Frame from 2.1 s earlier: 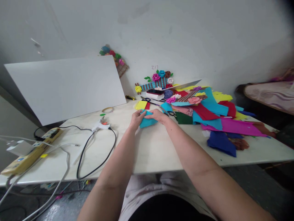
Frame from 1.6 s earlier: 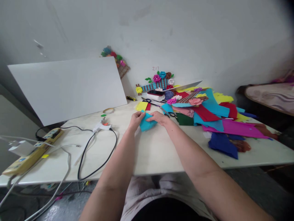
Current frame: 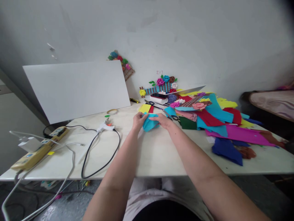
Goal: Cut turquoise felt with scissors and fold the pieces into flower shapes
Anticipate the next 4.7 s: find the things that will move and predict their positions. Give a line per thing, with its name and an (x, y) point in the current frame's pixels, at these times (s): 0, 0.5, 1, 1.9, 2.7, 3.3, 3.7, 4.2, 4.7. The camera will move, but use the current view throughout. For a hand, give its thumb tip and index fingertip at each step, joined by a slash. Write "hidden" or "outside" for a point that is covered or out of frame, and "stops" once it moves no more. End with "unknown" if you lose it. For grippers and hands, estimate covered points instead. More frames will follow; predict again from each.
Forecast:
right hand: (149, 119)/(149, 119) (152, 114)/(153, 114) (151, 115)/(151, 116) (151, 115)/(153, 117) (150, 116)/(152, 117) (150, 116)/(152, 118) (150, 116)/(150, 114) stops

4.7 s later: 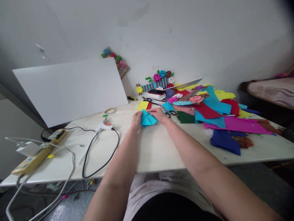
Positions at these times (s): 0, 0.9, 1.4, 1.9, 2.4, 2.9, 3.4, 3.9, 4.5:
left hand: (142, 112)/(142, 115) (146, 112)/(143, 116) (147, 113)/(143, 116) (148, 113)/(144, 116) (146, 111)/(143, 116) (146, 111)/(143, 117) (146, 112)/(143, 117) (135, 109)/(136, 115) (135, 109)/(137, 112)
right hand: (150, 114)/(146, 112) (151, 112)/(149, 113) (148, 113)/(151, 115) (148, 113)/(152, 116) (148, 114)/(151, 116) (148, 114)/(152, 116) (147, 115)/(151, 117) (148, 109)/(147, 115) (146, 113)/(147, 114)

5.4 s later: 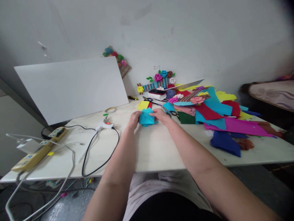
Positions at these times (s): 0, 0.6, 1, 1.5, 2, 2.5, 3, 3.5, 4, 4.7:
right hand: (148, 114)/(150, 115) (149, 114)/(151, 116) (149, 114)/(150, 116) (149, 114)/(148, 112) (149, 112)/(148, 111) (151, 107)/(149, 112) (148, 112)/(149, 112) stops

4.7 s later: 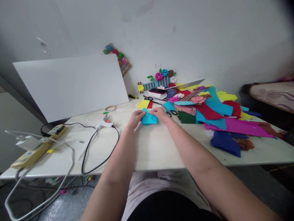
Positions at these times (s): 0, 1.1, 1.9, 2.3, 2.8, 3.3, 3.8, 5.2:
left hand: (147, 112)/(144, 115) (147, 112)/(145, 114) (147, 112)/(145, 115) (147, 111)/(144, 114) (146, 112)/(146, 113) (147, 112)/(145, 114) (145, 113)/(143, 107) (142, 114)/(144, 111)
right hand: (148, 112)/(150, 114) (152, 106)/(150, 112) (148, 110)/(151, 113) (147, 112)/(150, 114) (147, 110)/(150, 113) (148, 113)/(148, 110) (151, 110)/(148, 106) (151, 116)/(145, 113)

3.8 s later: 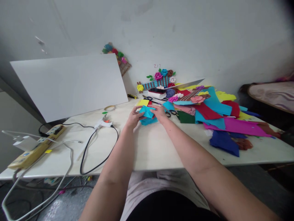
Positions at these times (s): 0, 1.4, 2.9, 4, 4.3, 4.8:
left hand: (144, 113)/(142, 107) (141, 114)/(144, 111) (142, 115)/(145, 112) (146, 114)/(146, 114) (145, 113)/(145, 114) (144, 113)/(144, 113)
right hand: (150, 110)/(148, 106) (150, 116)/(145, 113) (145, 116)/(146, 116) (146, 114)/(148, 114) (150, 108)/(150, 111) (147, 113)/(150, 113)

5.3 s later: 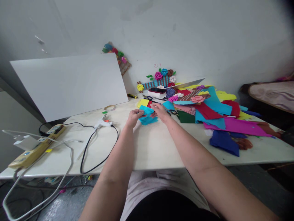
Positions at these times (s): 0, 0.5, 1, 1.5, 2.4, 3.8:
right hand: (150, 106)/(151, 107) (147, 114)/(150, 114) (149, 111)/(152, 112) (149, 111)/(152, 112) (148, 114)/(150, 113) (148, 113)/(147, 112)

